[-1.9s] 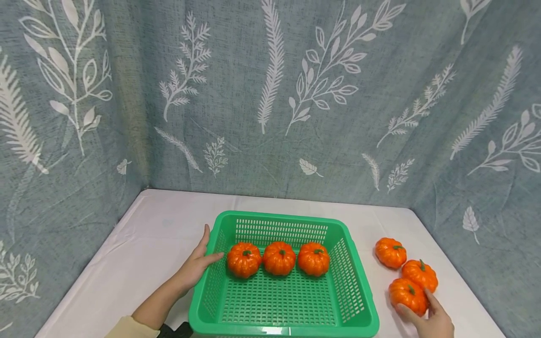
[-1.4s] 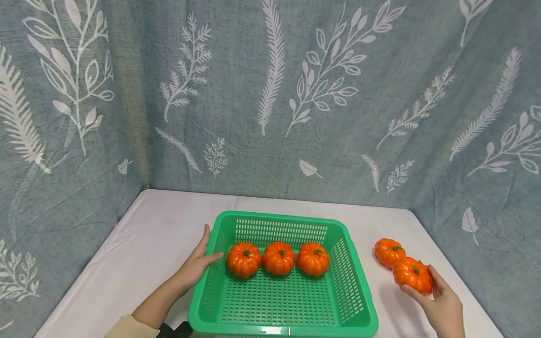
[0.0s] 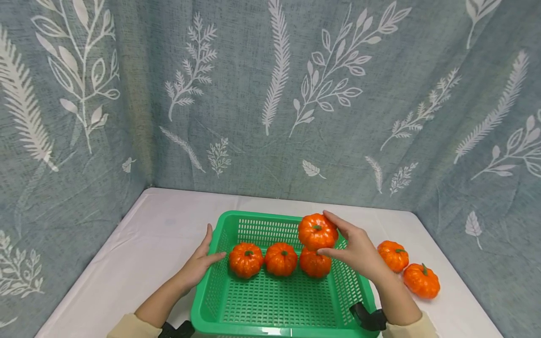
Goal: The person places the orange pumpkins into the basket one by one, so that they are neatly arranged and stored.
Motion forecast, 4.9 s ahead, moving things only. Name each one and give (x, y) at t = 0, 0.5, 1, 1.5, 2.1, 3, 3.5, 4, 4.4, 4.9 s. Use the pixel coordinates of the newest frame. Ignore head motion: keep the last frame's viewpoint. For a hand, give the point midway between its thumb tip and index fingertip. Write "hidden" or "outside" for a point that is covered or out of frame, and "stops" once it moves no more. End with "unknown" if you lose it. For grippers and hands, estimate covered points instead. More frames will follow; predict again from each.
orange pumpkin: (318, 232) (280, 247) (258, 269) (245, 289) (242, 293) (238, 299) stops
right hand: (308, 229) (271, 243) (248, 263) (234, 283) unknown

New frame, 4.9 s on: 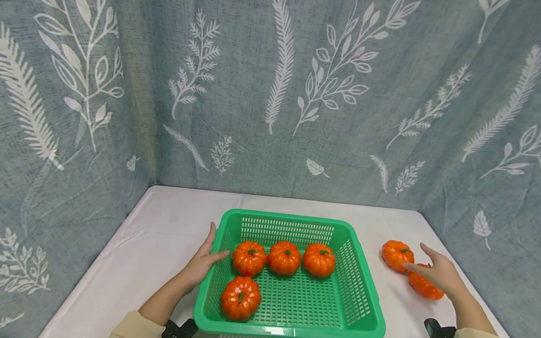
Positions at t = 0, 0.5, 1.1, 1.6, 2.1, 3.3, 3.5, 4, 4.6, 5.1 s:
orange pumpkin: (426, 283) (426, 283) (425, 280) (425, 281) (425, 280) (402, 243) (389, 239) (353, 240) (313, 257) (293, 273)
right hand: (397, 250) (404, 264) (407, 270) (406, 268) (407, 273) (385, 238) (372, 235) (337, 236) (297, 254) (280, 270)

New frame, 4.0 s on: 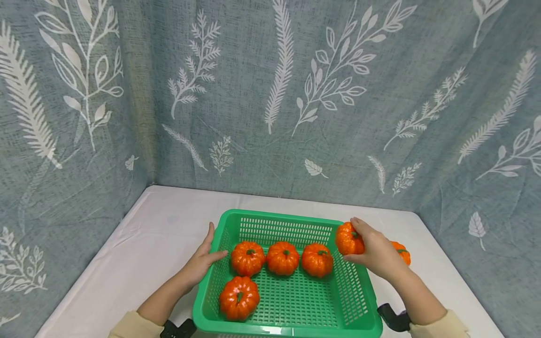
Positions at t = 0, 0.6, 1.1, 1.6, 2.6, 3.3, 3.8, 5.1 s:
orange pumpkin: (351, 239) (312, 256) (292, 272) (283, 288) (284, 294) (289, 297) stops
right hand: (335, 236) (295, 254) (278, 270) (269, 287) (269, 292) (303, 240) (342, 226) (379, 245)

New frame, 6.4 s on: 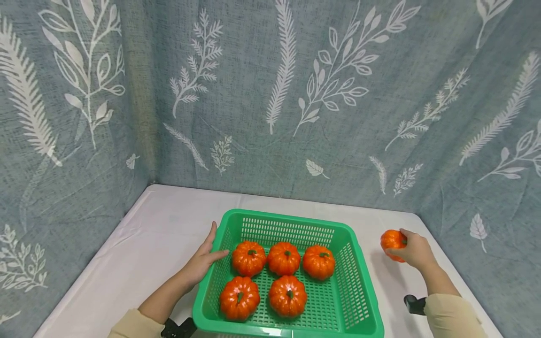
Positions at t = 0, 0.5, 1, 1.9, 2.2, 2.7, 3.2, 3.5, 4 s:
orange pumpkin: (395, 245) (386, 233) (367, 226) (335, 257) (330, 276) (326, 288) (323, 293) stops
right hand: (380, 239) (371, 228) (353, 223) (321, 258) (316, 278) (311, 288) stops

